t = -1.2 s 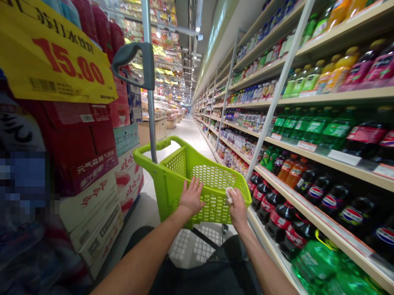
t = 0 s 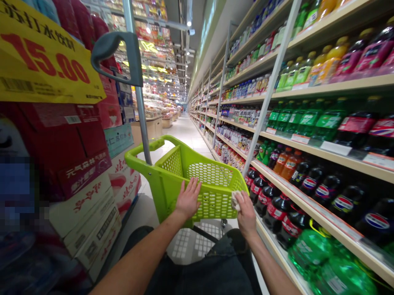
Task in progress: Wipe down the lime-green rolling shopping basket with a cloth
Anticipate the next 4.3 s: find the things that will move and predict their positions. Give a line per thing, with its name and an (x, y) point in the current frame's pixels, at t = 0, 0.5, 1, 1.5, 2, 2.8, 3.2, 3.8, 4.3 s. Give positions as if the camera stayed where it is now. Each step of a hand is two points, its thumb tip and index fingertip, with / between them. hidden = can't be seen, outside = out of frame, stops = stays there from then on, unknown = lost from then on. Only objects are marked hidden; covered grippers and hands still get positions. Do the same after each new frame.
small white cloth: (236, 200) (212, 193) (192, 186) (171, 188) (147, 180) (169, 181) (190, 189) (216, 193) (230, 200)
left hand: (201, 201)/(201, 183) (188, 200)/(189, 183) (169, 208)/(171, 190) (151, 205)/(152, 187) (138, 203)/(138, 184) (151, 200)/(149, 182) (177, 201)/(178, 183) (200, 207)/(204, 189) (215, 211)/(218, 194)
right hand: (242, 211)/(234, 197) (220, 204)/(211, 195) (197, 196)/(189, 190) (177, 196)/(167, 192) (151, 188)/(143, 184) (175, 192)/(166, 187) (197, 198)/(189, 193) (223, 204)/(215, 196) (236, 210)/(227, 201)

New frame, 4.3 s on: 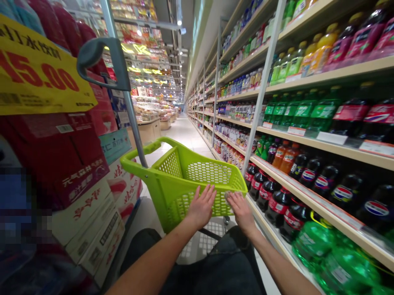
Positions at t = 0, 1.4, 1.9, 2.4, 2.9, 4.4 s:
lime-green rolling shopping basket: (188, 183) (188, 187) (189, 188) (189, 188) (188, 189) (186, 192)
small white cloth: (228, 197) (235, 187) (235, 187) (226, 185) (238, 188) (159, 180)
left hand: (213, 209)/(216, 192) (185, 194)/(186, 178) (187, 196)/(188, 179) (187, 197)/(189, 180) (187, 198)/(189, 180) (137, 184)/(133, 165)
right hand: (234, 207)/(226, 199) (239, 190)/(231, 184) (238, 192)/(231, 184) (229, 190)/(222, 182) (240, 192)/(233, 184) (163, 184)/(152, 176)

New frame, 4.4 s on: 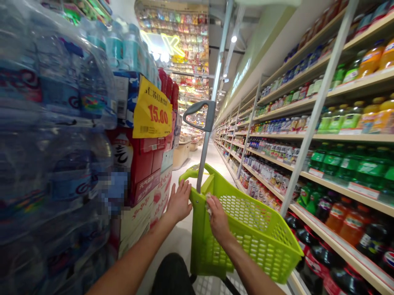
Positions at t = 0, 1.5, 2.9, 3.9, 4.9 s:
small white cloth: (209, 203) (199, 165) (199, 162) (197, 210) (202, 223)
left hand: (191, 201)/(190, 183) (193, 206)/(193, 186) (194, 207)/(195, 186) (185, 208)/(188, 189) (195, 214)/(199, 195)
right hand: (212, 208)/(204, 198) (204, 174)/(197, 168) (205, 174)/(199, 168) (202, 222)/(194, 216) (204, 232)/(198, 226)

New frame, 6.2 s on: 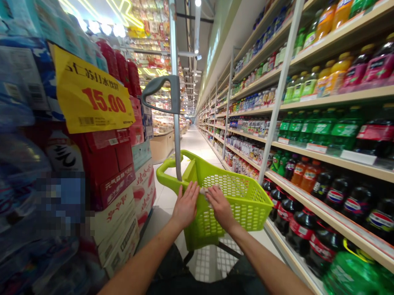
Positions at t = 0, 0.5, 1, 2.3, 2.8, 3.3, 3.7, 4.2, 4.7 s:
small white cloth: (206, 192) (228, 197) (223, 191) (254, 203) (255, 201) (248, 200) (240, 198) (246, 197) (254, 199)
left hand: (196, 205)/(199, 187) (211, 209)/(217, 192) (210, 205)/(213, 190) (205, 209)/(207, 191) (207, 210)/(209, 191) (211, 211)/(209, 191) stops
right hand: (212, 204)/(205, 197) (234, 206)/(227, 197) (230, 201)/(222, 190) (258, 210)/(252, 200) (258, 213)/(255, 199) (248, 204)/(244, 198) (244, 204)/(238, 197) (248, 205)/(243, 197) (255, 206)/(250, 198)

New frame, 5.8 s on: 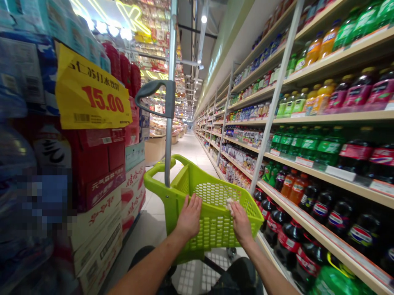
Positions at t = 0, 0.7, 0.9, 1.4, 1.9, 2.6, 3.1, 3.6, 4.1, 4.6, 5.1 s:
lime-green rolling shopping basket: (203, 209) (208, 214) (207, 213) (205, 212) (206, 213) (207, 215) (208, 213) stops
small white cloth: (230, 204) (235, 215) (264, 220) (232, 216) (226, 209) (209, 203) (196, 196) (203, 199) (188, 210) (197, 204) (198, 194)
left hand: (199, 221)/(201, 200) (200, 222)/(204, 201) (201, 220)/(205, 201) (201, 222)/(203, 200) (204, 225)/(206, 202) (168, 197)/(169, 182) (174, 199)/(176, 184) (177, 200)/(181, 185) (173, 202)/(182, 186) stops
right hand: (234, 214)/(229, 205) (245, 223)/(235, 213) (266, 229)/(258, 217) (240, 227)/(230, 213) (230, 218)/(222, 205) (213, 210)/(207, 197) (199, 205)/(194, 191) (207, 207)/(201, 193) (193, 219)/(185, 210) (202, 217)/(194, 206) (202, 209)/(195, 195)

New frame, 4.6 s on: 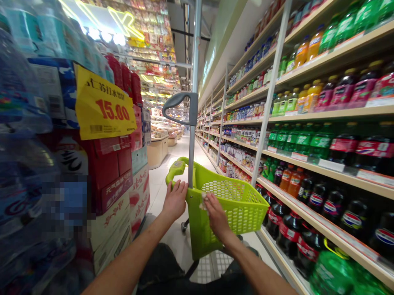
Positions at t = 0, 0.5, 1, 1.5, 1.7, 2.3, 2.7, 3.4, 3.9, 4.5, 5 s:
lime-green rolling shopping basket: (218, 206) (217, 208) (219, 206) (219, 206) (219, 207) (217, 208) (217, 207) (214, 204) (209, 203) (199, 202) (196, 202)
small white cloth: (204, 200) (204, 191) (208, 194) (215, 194) (204, 191) (193, 134) (193, 142) (188, 173) (204, 185) (220, 188) (226, 188)
left hand: (183, 200)/(189, 184) (184, 200)/(188, 184) (185, 200)/(189, 184) (187, 199)/(190, 184) (187, 200)/(190, 184) (189, 200)/(192, 184) (183, 196)/(184, 180) (185, 188)/(183, 184) (199, 203)/(199, 189) (199, 200)/(200, 184) (196, 200)/(197, 181)
right hand: (209, 211)/(202, 202) (208, 204)/(201, 192) (214, 201)/(208, 190) (218, 200)/(210, 191) (209, 201)/(202, 190) (196, 147)/(188, 138) (197, 155)/(187, 149) (194, 181)/(183, 179) (210, 194)/(201, 189) (224, 192)/(218, 185) (225, 191)/(219, 185)

